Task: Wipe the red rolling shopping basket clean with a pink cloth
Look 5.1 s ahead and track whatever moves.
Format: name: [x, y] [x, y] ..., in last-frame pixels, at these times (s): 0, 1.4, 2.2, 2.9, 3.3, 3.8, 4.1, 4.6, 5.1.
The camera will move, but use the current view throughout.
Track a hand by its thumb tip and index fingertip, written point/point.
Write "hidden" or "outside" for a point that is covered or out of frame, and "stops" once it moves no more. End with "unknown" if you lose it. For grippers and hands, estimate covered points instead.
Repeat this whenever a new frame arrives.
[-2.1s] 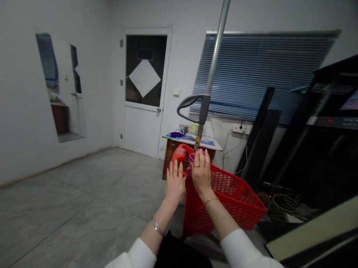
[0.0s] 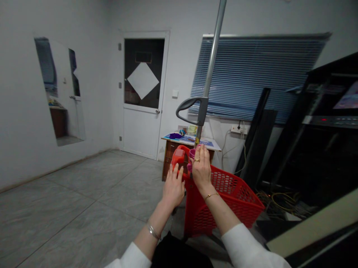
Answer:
red rolling shopping basket: [217, 199] [217, 199] [219, 198] [216, 195] [213, 194] [209, 193] [206, 194] stops
pink cloth: [192, 156] [192, 159] [196, 148] [194, 178] [210, 185] [198, 185] [200, 192] [198, 187] [203, 192]
left hand: [183, 181]/[184, 167] [181, 183]/[183, 168] [180, 182]/[184, 167] [181, 181]/[185, 167] [178, 175]/[181, 163] [191, 182]/[193, 173] [187, 183]/[189, 174] [189, 184]/[191, 178] [191, 185]/[192, 178]
right hand: [192, 157]/[198, 144] [190, 163]/[198, 150] [193, 150]/[204, 138] [194, 179]/[197, 172] [211, 183]/[212, 185] [199, 184]/[201, 186] [203, 190]/[203, 189] [195, 190]/[196, 186] [206, 193]/[206, 187]

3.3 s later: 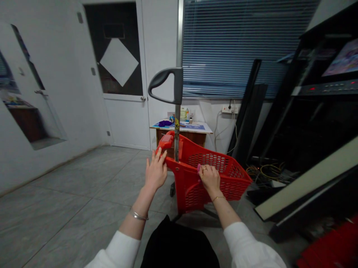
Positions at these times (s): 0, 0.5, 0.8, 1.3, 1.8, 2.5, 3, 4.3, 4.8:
red rolling shopping basket: [202, 177] [198, 177] [195, 178] [194, 178] [195, 179] [194, 179] [193, 179] [183, 183] [178, 181]
pink cloth: [200, 169] [187, 171] [189, 177] [186, 173] [193, 177] [203, 177] [204, 178] [189, 182] [186, 180]
left hand: [163, 164]/[166, 151] [179, 169]/[181, 159] [175, 171]/[176, 162] [177, 172]/[179, 165] [179, 172]/[180, 164] [180, 171]/[182, 164] [180, 171]/[182, 164] [182, 176]/[183, 173] [178, 175]/[181, 173]
right hand: [200, 167]/[202, 169] [188, 170]/[190, 171] [191, 175]/[192, 174] [184, 176]/[185, 172] [195, 178]/[195, 172] [204, 177]/[204, 174] [206, 179]/[205, 175] [194, 183]/[193, 183] [189, 180]/[190, 180]

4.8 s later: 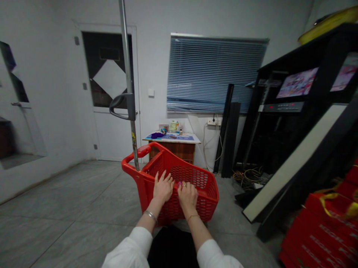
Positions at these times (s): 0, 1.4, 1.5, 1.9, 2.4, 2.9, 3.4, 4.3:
pink cloth: [180, 185] [194, 185] [188, 185] [196, 186] [186, 183] [188, 187] [193, 186] [194, 186]
right hand: [183, 185]/[184, 185] [195, 185]/[195, 185] [190, 184]/[190, 185] [195, 185]/[197, 185] [188, 182]/[188, 182] [185, 186]/[186, 186] [193, 186]/[194, 183] [196, 187]/[196, 186]

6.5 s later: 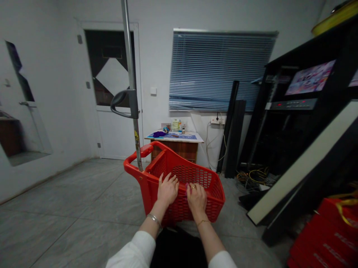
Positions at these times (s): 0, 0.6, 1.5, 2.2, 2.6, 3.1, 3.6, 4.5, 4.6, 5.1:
pink cloth: [189, 187] [195, 189] [197, 187] [206, 189] [188, 186] [190, 187] [197, 187] [192, 187] [198, 188] [195, 187]
right hand: [191, 186]/[191, 186] [196, 186]/[197, 188] [200, 187]/[200, 188] [208, 187]/[208, 188] [190, 185]/[190, 185] [193, 184]/[193, 186] [198, 185]/[199, 187] [194, 188]/[194, 184] [199, 188]/[200, 184] [198, 188]/[198, 185]

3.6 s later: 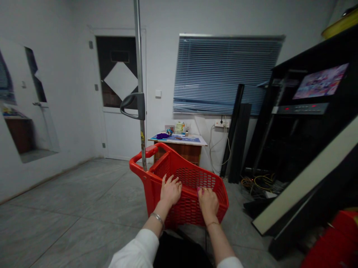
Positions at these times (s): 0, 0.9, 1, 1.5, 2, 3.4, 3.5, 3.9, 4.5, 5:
pink cloth: [200, 191] [195, 191] [200, 192] [198, 190] [190, 190] [194, 191] [204, 193] [187, 188] [189, 187] [203, 191]
right hand: [201, 188]/[202, 191] [197, 192]/[197, 187] [202, 192]/[203, 188] [201, 192]/[201, 189] [192, 189]/[192, 187] [195, 190]/[195, 188] [207, 192]/[206, 192] [189, 186]/[189, 186] [191, 186]/[191, 187] [204, 190]/[204, 191]

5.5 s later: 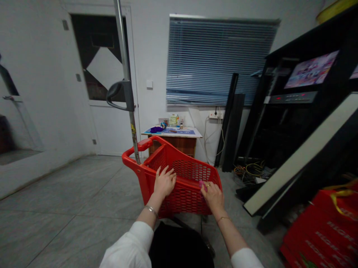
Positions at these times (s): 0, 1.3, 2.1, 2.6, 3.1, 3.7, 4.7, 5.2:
red rolling shopping basket: [176, 180] [175, 171] [178, 173] [175, 171] [176, 172] [179, 174] stops
pink cloth: [202, 185] [178, 191] [171, 193] [173, 193] [186, 190] [172, 194] [183, 192] [186, 190]
left hand: [175, 176]/[178, 175] [168, 186]/[167, 178] [167, 189]/[167, 182] [170, 189]/[172, 182] [171, 188]/[172, 181] [162, 192]/[165, 182] [165, 190]/[168, 182] [167, 189]/[171, 182]
right hand: [204, 185]/[203, 184] [180, 188]/[182, 191] [174, 193]/[174, 191] [177, 190]/[177, 189] [187, 189]/[188, 190] [176, 194]/[176, 197] [184, 189]/[185, 193] [189, 188]/[189, 191]

